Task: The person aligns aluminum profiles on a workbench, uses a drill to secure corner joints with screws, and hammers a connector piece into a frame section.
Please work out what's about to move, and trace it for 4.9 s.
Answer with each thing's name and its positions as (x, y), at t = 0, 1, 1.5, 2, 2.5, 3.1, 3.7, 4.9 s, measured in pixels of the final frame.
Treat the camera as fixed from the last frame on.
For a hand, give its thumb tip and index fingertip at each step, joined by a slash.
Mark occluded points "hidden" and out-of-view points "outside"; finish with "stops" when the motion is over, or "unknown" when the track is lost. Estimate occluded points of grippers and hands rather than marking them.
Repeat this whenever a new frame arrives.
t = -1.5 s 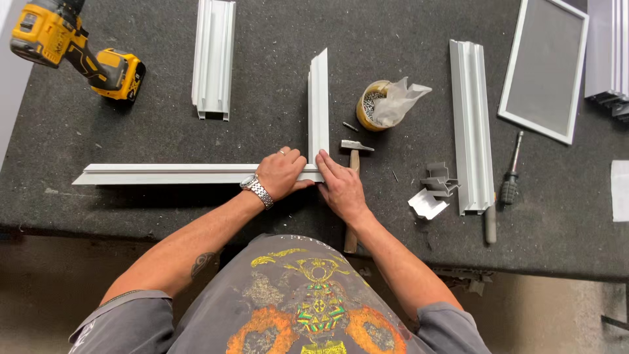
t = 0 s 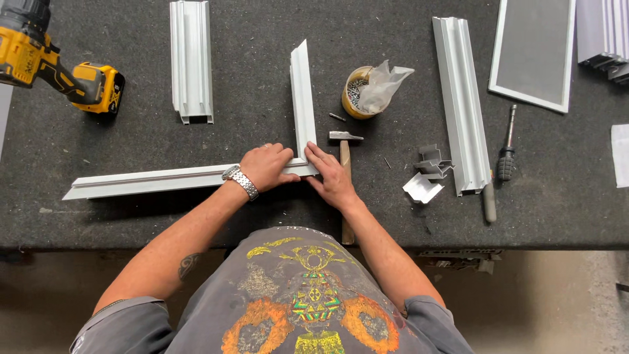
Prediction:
L-shaped white aluminum frame section: (218, 175) (222, 173) (217, 178) (222, 175) (216, 174) (230, 166) stops
left hand: (296, 178)/(286, 160) (306, 146)/(297, 157) (267, 184)/(271, 161) (269, 172)/(272, 165) (290, 168)/(283, 141) (303, 140)/(296, 131) (350, 105)/(352, 98) (338, 122)/(333, 125)
right hand: (307, 178)/(304, 150) (306, 159)/(308, 169) (311, 120)/(312, 103) (306, 119)/(303, 102) (323, 112)/(318, 109) (360, 101)/(359, 99) (363, 103)/(363, 95) (379, 166)/(381, 164)

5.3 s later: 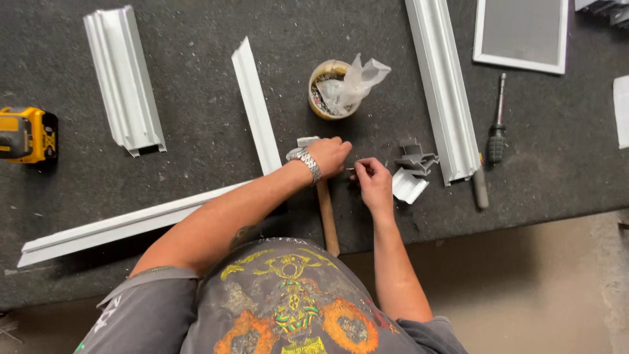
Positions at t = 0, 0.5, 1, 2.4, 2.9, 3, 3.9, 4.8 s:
yellow and black cordless drill: (25, 136) (25, 136) (25, 136) (25, 136) outside outside (174, 187) (304, 272)
metal screwdriver bit: (351, 169) (359, 192) hidden hidden hidden hidden (352, 192) (352, 192)
left hand: (341, 163)/(341, 153) (327, 152)/(331, 146) (298, 181)/(302, 172) (306, 100)/(304, 95) outside outside (93, 229)/(92, 180) (295, 323)/(301, 293)
right hand: (356, 165)/(355, 164) (359, 187)/(363, 189) (366, 161)/(369, 154) (352, 198)/(350, 194) (342, 187)/(349, 172) (327, 185)/(330, 171) (112, 219)/(105, 198) (294, 309)/(283, 295)

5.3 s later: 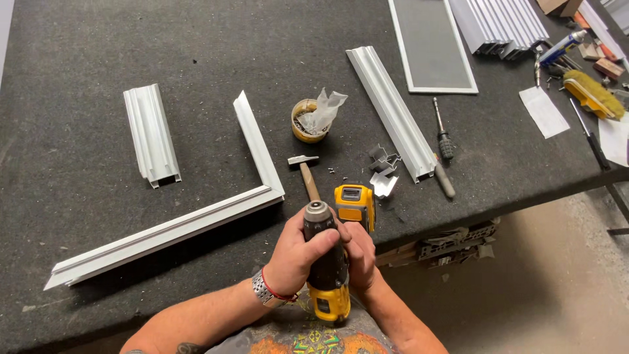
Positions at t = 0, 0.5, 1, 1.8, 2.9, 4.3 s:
yellow and black cordless drill: (332, 256) (361, 258) (364, 257) (360, 264) (412, 258) (366, 258)
metal screwdriver bit: (338, 193) (338, 193) (338, 193) (338, 193) (364, 190) (304, 192)
left hand: (338, 232)/(339, 231) (368, 237)/(368, 233) (375, 236)/(369, 227) (376, 247)/(373, 244) (354, 191)/(359, 187) (293, 176)/(310, 186)
right hand: (334, 244)/(339, 234) (369, 239)/(360, 234) (375, 241)/(367, 229) (359, 242)/(361, 235) (400, 265)/(393, 267) (359, 291)/(353, 283)

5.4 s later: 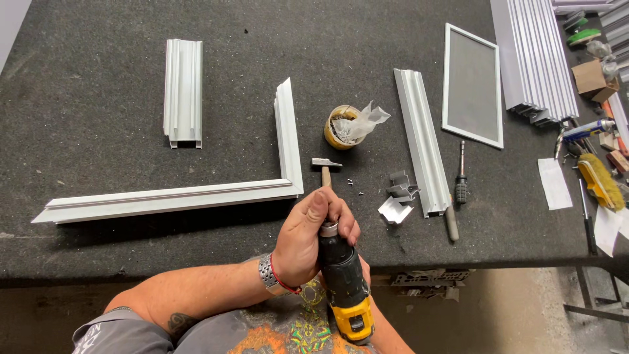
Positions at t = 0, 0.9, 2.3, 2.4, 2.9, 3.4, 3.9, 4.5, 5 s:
yellow and black cordless drill: (344, 280) (343, 281) (315, 218) (311, 207) (305, 233) (409, 250) (404, 289) outside (398, 347)
wooden-handled hammer: (326, 180) (326, 180) (326, 180) (326, 180) (326, 180) (326, 180) (338, 191) (498, 204) (413, 141)
metal screwdriver bit: (327, 214) (327, 209) (285, 128) (285, 122) (277, 159) (357, 196) (412, 221) (431, 293) (410, 280)
left hand: (321, 192)/(333, 220) (363, 251)/(351, 234) (321, 158)/(312, 156) (318, 150)/(307, 147) (303, 188)/(298, 182) (341, 222)/(338, 203) (339, 236)/(342, 222) (499, 236)/(493, 230) (438, 163)/(432, 162)
right hand: outside/(356, 347) (360, 331)/(358, 321) (328, 208)/(315, 185) (317, 203)/(314, 185) (308, 222)/(308, 208) (385, 246)/(381, 249) (386, 298)/(392, 292) outside/(400, 353) (372, 347)/(382, 343)

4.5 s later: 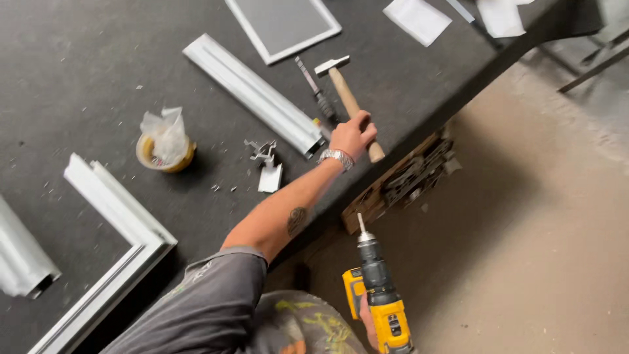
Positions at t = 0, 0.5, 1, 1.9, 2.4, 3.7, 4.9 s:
L-shaped white aluminum frame section: (93, 307) (93, 307) (93, 307) (74, 340) outside (74, 351) (74, 351)
yellow and black cordless drill: (378, 290) (378, 282) (344, 275) (227, 246) (205, 254) (216, 240) (226, 261)
wooden-handled hammer: (347, 101) (236, 111) (223, 117) stops
metal screwdriver bit: (361, 222) (351, 218) (298, 216) (176, 222) (150, 231) (152, 230) (129, 269)
small silver screw: (233, 189) (233, 189) (233, 189) (233, 189) (233, 189) (217, 289) (118, 274)
left hand: (370, 128)/(366, 124) (267, 112)/(266, 115) (218, 148)/(215, 139) (158, 272)/(152, 238) (143, 297)/(136, 266) (212, 296)/(210, 291) (87, 289)/(90, 283)
right hand: (373, 297)/(369, 296) (361, 298)/(367, 288) (361, 265)/(358, 272) (225, 239)/(219, 241) (214, 248)/(239, 253) (220, 290)/(217, 285) (234, 276)/(231, 270)

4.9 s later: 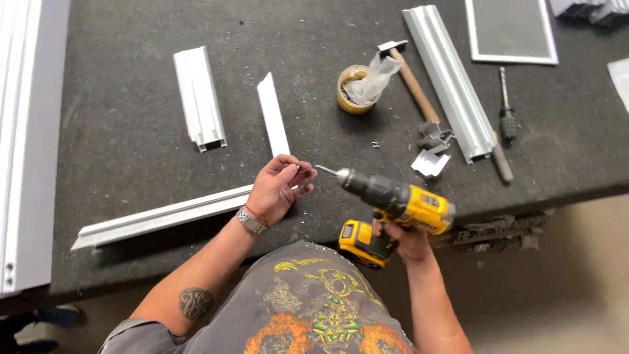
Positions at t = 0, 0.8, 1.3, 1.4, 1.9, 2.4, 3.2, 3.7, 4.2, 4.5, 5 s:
L-shaped white aluminum frame section: (206, 206) (206, 206) (206, 206) (206, 206) (206, 206) (192, 210) (227, 193) (192, 189) (186, 193) stops
yellow and black cordless drill: (393, 208) (395, 217) (396, 221) (395, 230) (388, 230) (399, 224) (331, 275) (319, 256) (311, 265) (309, 262) (307, 261)
metal screwdriver bit: (326, 170) (327, 185) (327, 190) (328, 192) (333, 187) (340, 190) (306, 221) (301, 210) (295, 217) stops
small silver screw: (310, 168) (315, 180) (317, 186) (318, 186) (322, 179) (323, 186) (302, 202) (303, 188) (296, 197) stops
left hand: (295, 167)/(297, 164) (311, 181)/(314, 180) (316, 185)/(318, 184) (317, 186)/(319, 186) (322, 180)/(330, 176) (280, 211)/(296, 169) (281, 194)/(294, 162) (283, 194)/(300, 164) (280, 199)/(298, 171) stops
right hand: (383, 224)/(380, 218) (381, 233)/(385, 224) (386, 239)/(388, 231) (387, 241)/(389, 234) (373, 249)/(374, 245) (388, 242)/(388, 242) (315, 276)/(315, 281) (308, 263)/(313, 263) (297, 266)/(304, 276) (299, 262)/(300, 275) (297, 260)/(298, 272)

